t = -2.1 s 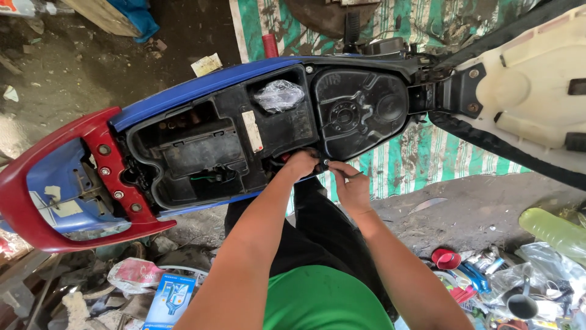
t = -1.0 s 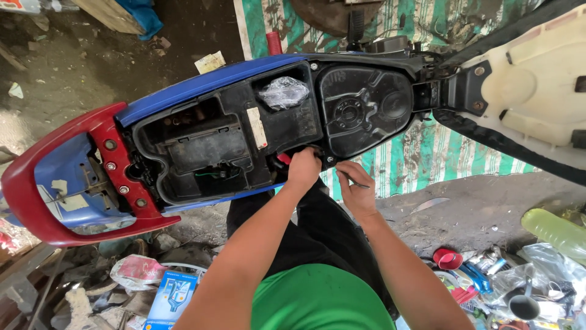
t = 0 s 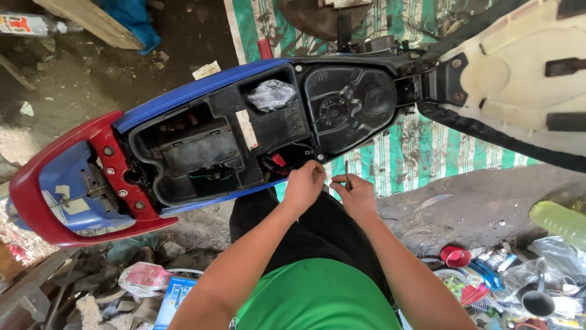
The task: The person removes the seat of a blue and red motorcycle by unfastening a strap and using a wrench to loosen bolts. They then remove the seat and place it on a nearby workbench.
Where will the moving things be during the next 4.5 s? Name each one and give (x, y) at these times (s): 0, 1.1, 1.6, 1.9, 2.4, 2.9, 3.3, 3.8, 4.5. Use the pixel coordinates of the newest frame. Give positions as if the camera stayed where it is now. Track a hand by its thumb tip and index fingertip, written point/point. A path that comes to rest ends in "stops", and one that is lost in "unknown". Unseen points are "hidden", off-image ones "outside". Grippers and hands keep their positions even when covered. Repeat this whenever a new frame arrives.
black plastic storage box: (223, 139) (223, 139) (223, 139) (223, 139) (223, 139) (223, 139) (221, 142) (221, 141) (210, 147)
small metal wrench: (347, 179) (358, 165) (351, 167) (360, 132) (347, 109) (321, 125) (302, 138) (279, 152) (281, 154)
small silver bolt: (320, 157) (318, 159) hidden hidden hidden (353, 109) stops
left hand: (324, 174)/(323, 171) (320, 161)/(317, 157) (346, 165)/(344, 160) (337, 164)/(332, 154) (265, 216)/(263, 213) (168, 208)/(163, 201) (188, 215)/(173, 201) (183, 178)/(174, 183) (165, 186)/(162, 192)
right hand: (334, 184)/(334, 178) (349, 174)/(344, 170) (348, 151)/(343, 148) (353, 132)/(353, 128) (341, 107)/(346, 102) (338, 125)/(336, 123) (256, 169)/(268, 162) (264, 159)/(271, 158) (265, 161)/(273, 160)

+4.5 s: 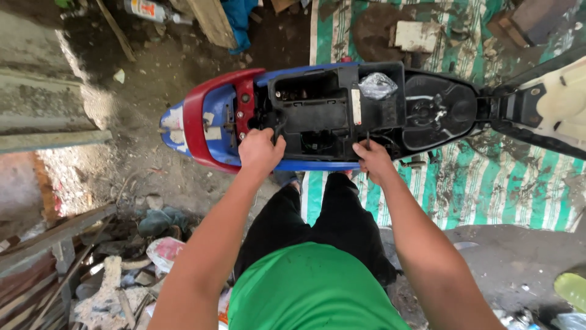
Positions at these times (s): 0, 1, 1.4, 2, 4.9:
black plastic storage box: (335, 110) (421, 205) (472, 269) outside hidden
small metal wrench: (368, 141) (427, 246) (479, 326) outside hidden
left hand: (280, 138)/(272, 144) (319, 196)/(328, 169) (402, 238)/(413, 214) (546, 309)/(555, 293) outside
right hand: (352, 144)/(357, 146) (413, 244)/(412, 249) (471, 313)/(453, 317) outside outside

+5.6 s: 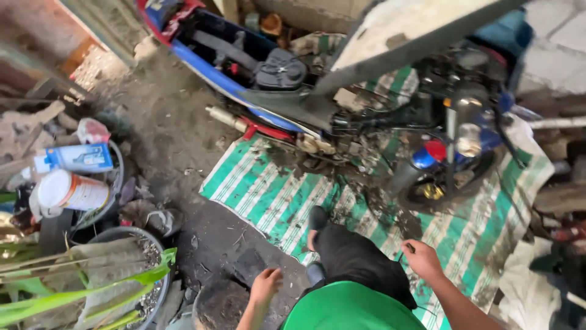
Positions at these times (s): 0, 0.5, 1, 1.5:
small metal wrench: (406, 249) (310, 179) (282, 124) (253, 95)
left hand: (279, 270)/(282, 271) (209, 221)/(213, 223) (164, 210)/(169, 208) (144, 104)/(146, 113)
right hand: (403, 245)/(401, 245) (309, 178)/(308, 180) (282, 119)/(281, 125) (258, 90)/(258, 92)

